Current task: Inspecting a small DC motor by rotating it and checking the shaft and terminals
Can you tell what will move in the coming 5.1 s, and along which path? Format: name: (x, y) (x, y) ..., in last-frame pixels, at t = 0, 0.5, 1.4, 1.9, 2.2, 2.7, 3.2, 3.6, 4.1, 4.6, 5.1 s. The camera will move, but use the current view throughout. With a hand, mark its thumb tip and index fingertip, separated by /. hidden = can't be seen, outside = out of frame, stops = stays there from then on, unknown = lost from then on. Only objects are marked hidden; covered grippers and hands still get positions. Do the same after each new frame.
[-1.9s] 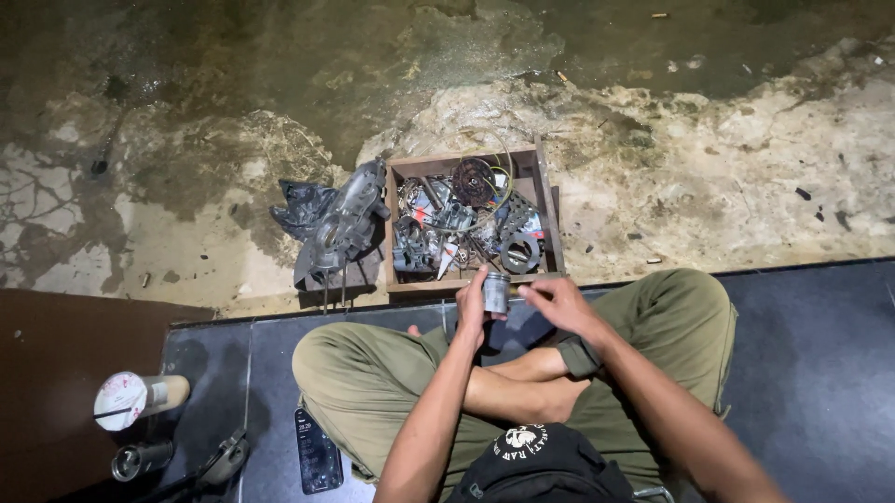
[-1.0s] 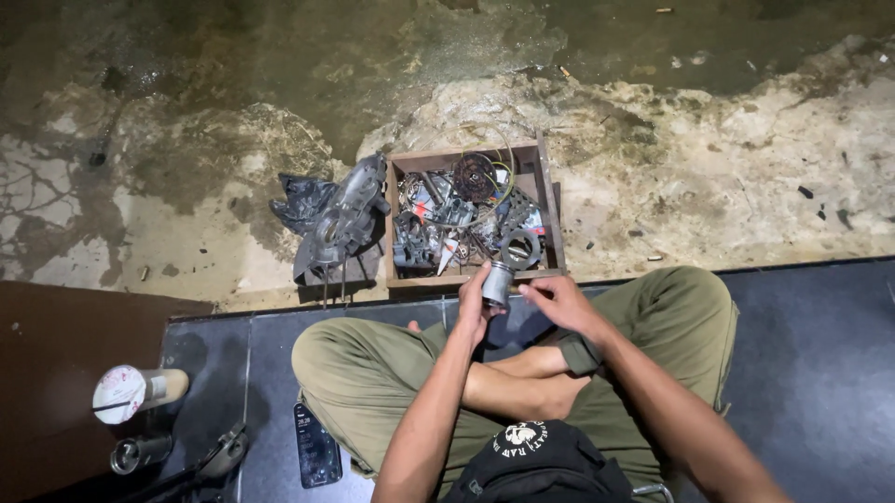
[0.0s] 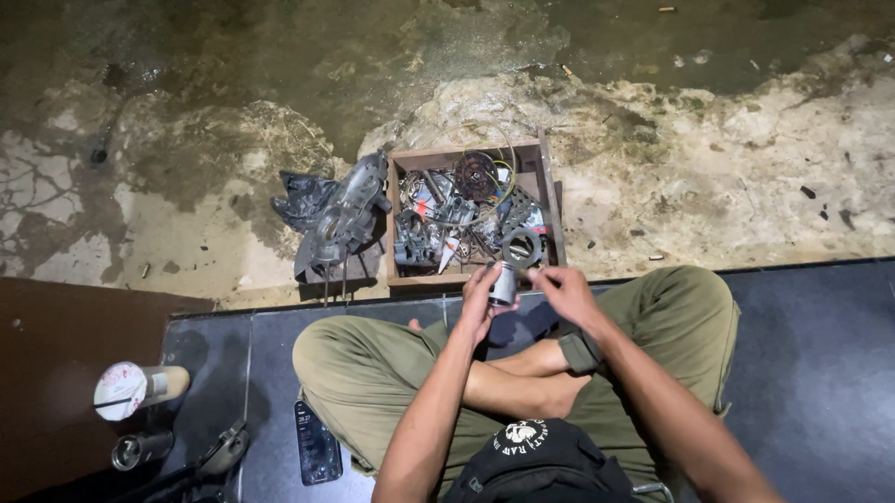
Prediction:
small thin brownish scraping tool: (524, 274) (524, 272) (525, 274) (525, 276) (520, 285) (521, 282) (520, 282) (518, 288) stops
right hand: (532, 274)/(533, 289) (531, 273)/(533, 290) (531, 275)/(532, 291) (529, 276)/(531, 292) (523, 286)/(529, 299) (526, 284)/(529, 298) (527, 282)/(529, 298) (524, 289)/(528, 304) stops

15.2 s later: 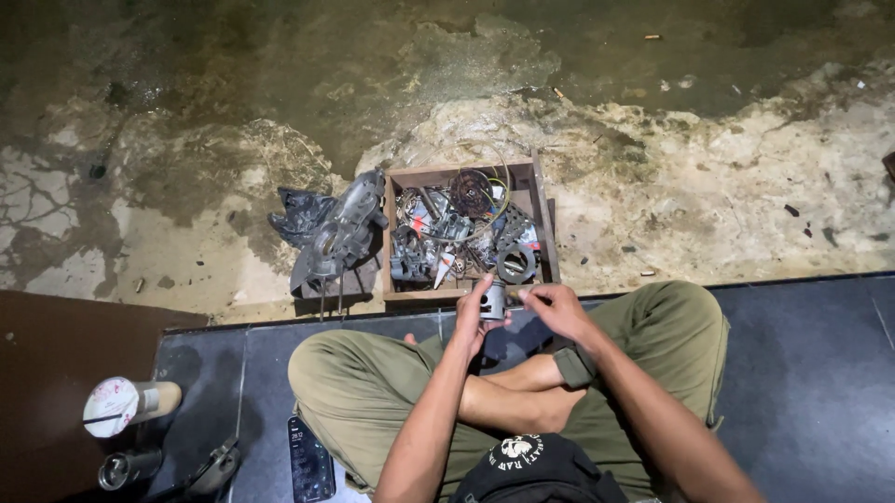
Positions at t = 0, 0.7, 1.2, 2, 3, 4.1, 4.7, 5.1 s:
left hand: (492, 274)/(502, 292) (492, 274)/(502, 292) (497, 275)/(502, 293) (497, 277)/(502, 291) (519, 289)/(488, 274) (516, 290)/(490, 273) (529, 299)/(495, 277) (527, 296)/(490, 275)

